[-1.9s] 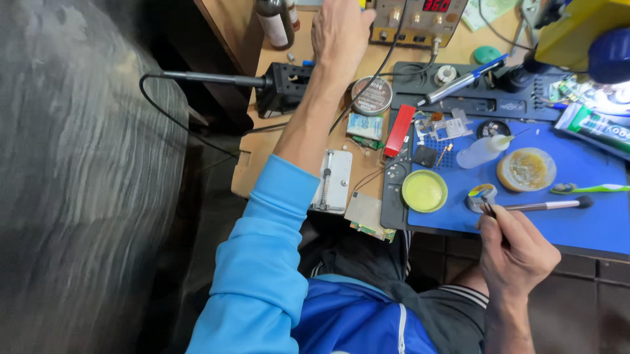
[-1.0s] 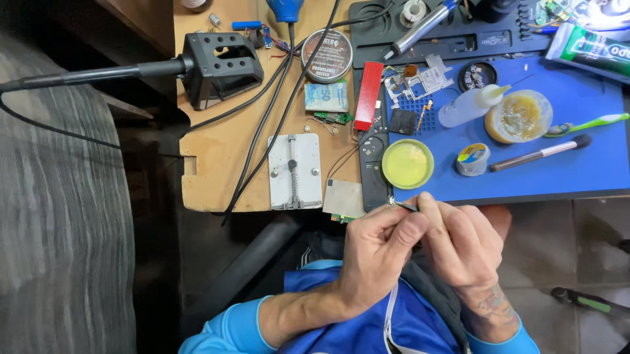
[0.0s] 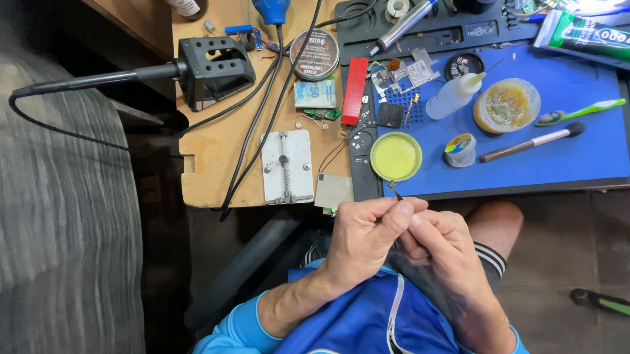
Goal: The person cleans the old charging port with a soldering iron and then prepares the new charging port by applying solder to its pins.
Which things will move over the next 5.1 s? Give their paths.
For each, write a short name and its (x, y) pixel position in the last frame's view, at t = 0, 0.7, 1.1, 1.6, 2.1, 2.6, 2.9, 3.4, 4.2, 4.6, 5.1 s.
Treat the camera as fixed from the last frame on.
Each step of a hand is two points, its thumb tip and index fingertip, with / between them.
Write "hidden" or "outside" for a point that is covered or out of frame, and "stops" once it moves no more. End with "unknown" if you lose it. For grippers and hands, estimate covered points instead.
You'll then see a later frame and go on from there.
black soldering iron: (131, 74) (131, 74) (93, 84) (284, 191) (348, 163) (351, 148) (354, 144) (363, 168) (408, 249) (415, 258) (415, 262)
black tweezers: (400, 198) (426, 202) (438, 211) (450, 216) (444, 213) (441, 224) (440, 226) (454, 246) (491, 283) stops
small metal charging port: (391, 184) (415, 182) (428, 190) (439, 197) (432, 194) (430, 209) (429, 213) (453, 230) (501, 264) stops
left hand: (410, 211)/(423, 212) (147, 108)/(150, 94) (66, 81)/(88, 81) (315, 193)/(302, 184) (383, 160)/(379, 158) (396, 142)/(383, 150) (402, 139)/(383, 149) (397, 167)/(387, 161) (450, 260)/(449, 243) (459, 268)/(458, 249) (460, 271)/(458, 253)
right hand: (410, 220)/(430, 259) (428, 209)/(443, 251) (438, 224)/(412, 245) (455, 230)/(463, 266) (451, 225)/(454, 258) (451, 233)/(448, 262) (449, 235)/(448, 263) (467, 252)/(457, 279) (499, 286)/(485, 312) (502, 288)/(487, 314) (496, 288)/(485, 315)

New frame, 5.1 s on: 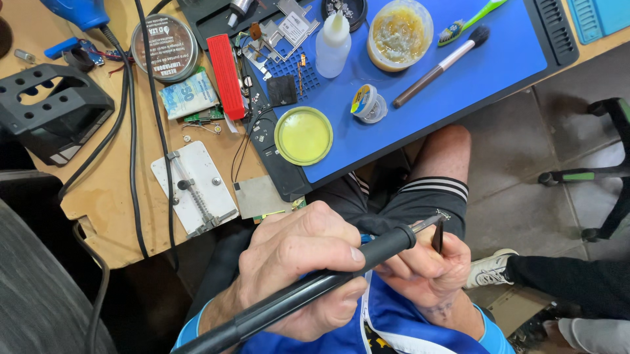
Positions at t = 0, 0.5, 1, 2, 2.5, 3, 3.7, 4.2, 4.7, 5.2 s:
black soldering iron: (325, 279) (326, 282) (328, 283) (334, 291) (336, 294) (340, 294) (344, 293) (223, 308) outside outside
black tweezers: (438, 238) (437, 238) (437, 239) (438, 240) (437, 241) (436, 241) (436, 241) (432, 241) (413, 182) (383, 143)
small metal charging port: (443, 214) (442, 217) (442, 218) (443, 219) (442, 219) (441, 218) (440, 218) (435, 218) (403, 166) (377, 123)
left hand: (358, 291)/(358, 261) (362, 291)/(362, 264) (366, 293)/(365, 262) (368, 298)/(364, 272) (371, 303)/(366, 274) (375, 306)/(370, 276) (378, 308)/(372, 275) (250, 330)/(230, 284) outside outside
right hand: (444, 242)/(445, 267) (441, 243)/(443, 269) (439, 242)/(442, 272) (442, 245)/(447, 275) (439, 244)/(449, 275) (438, 244)/(445, 274) (439, 243)/(447, 276) (435, 248)/(443, 277) (419, 206)/(418, 217) (370, 154)/(380, 173)

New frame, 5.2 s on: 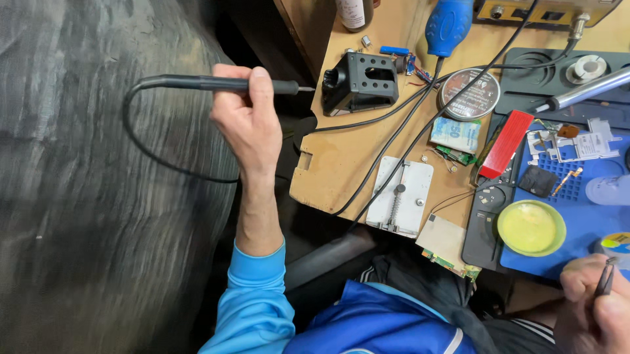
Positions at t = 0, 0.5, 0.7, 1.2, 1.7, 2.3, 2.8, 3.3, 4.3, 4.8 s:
black soldering iron: (241, 85) (267, 90) (271, 86) (264, 92) (273, 110) (273, 110) (272, 111) (271, 111) (496, 235) (499, 236)
black tweezers: (604, 281) (604, 287) (594, 286) (561, 275) (571, 264) (572, 262) (579, 264) (561, 262) (550, 258) (550, 255)
small metal charging port: (612, 261) (609, 268) (598, 266) (551, 252) (563, 242) (563, 240) (573, 243) (556, 241) (547, 239) (547, 236)
left hand: (256, 76)/(259, 90) (283, 85)/(284, 95) (290, 82)/(290, 91) (280, 85)/(278, 96) (263, 108)/(268, 120) (261, 108)/(267, 132) (261, 109)/(266, 135) (260, 113)/(264, 136) (515, 251)/(504, 220) (523, 243)/(509, 223)
right hand: (580, 280)/(572, 301) (581, 295)/(591, 334) (573, 285)/(561, 314) (573, 289)/(558, 316) (580, 274)/(560, 302) (583, 275)/(562, 301) (588, 276)/(570, 307) (567, 271)/(541, 290) (556, 263)/(539, 291) (557, 265)/(537, 288)

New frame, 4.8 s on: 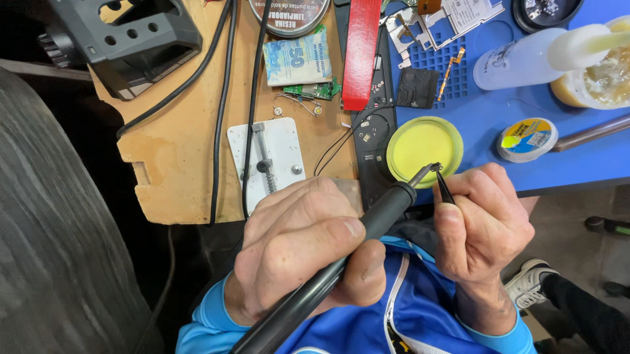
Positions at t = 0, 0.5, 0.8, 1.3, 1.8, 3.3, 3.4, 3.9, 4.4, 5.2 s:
black soldering iron: (340, 261) (348, 260) (354, 260) (357, 260) (358, 262) (360, 265) (360, 265) (356, 268) (358, 267) (274, 214)
black tweezers: (444, 190) (444, 189) (443, 189) (443, 189) (443, 188) (442, 189) (442, 189) (442, 190) (442, 189) (495, 258)
small metal charging port: (436, 167) (437, 166) (436, 165) (436, 165) (435, 165) (432, 166) (433, 166) (433, 167) (433, 167) (491, 236)
left hand: (375, 253)/(349, 233) (388, 256)/(359, 237) (388, 258)/(363, 236) (392, 257)/(366, 240) (391, 258)/(369, 240) (398, 265)/(382, 242) (400, 264)/(384, 243) (397, 267)/(377, 243) (399, 266)/(382, 243) (313, 231)/(326, 193)
right hand: (449, 208)/(442, 228) (449, 206)/(440, 226) (449, 206)/(444, 228) (448, 208)/(443, 228) (448, 207)/(445, 230) (448, 205)/(443, 230) (450, 204)/(442, 229) (448, 205)/(444, 230) (449, 206)/(443, 230) (516, 286)/(506, 300)

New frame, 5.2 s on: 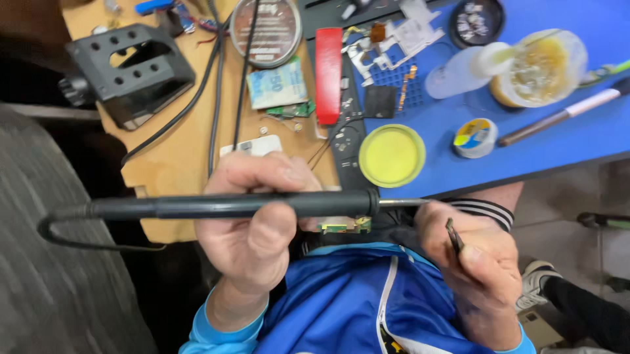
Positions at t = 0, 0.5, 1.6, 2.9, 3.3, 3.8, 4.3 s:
black soldering iron: (251, 206) (437, 291) outside (579, 198) (582, 195) (558, 194) (552, 197)
black tweezers: (456, 241) (494, 288) (531, 341) (577, 176) (569, 177) (586, 190) (602, 168)
small metal charging port: (450, 222) (498, 266) (533, 322) (565, 159) (556, 163) (570, 177) (564, 156)
left hand: (279, 213)/(295, 190) (458, 325)/(473, 320) outside (621, 203)/(590, 186) (624, 194)/(589, 182) (615, 217)/(573, 181) (608, 203)/(568, 176)
right hand: (469, 260)/(472, 279) (508, 300)/(491, 322) outside (601, 184)/(574, 231) (596, 186)/(566, 224) (611, 195)/(577, 223) outside

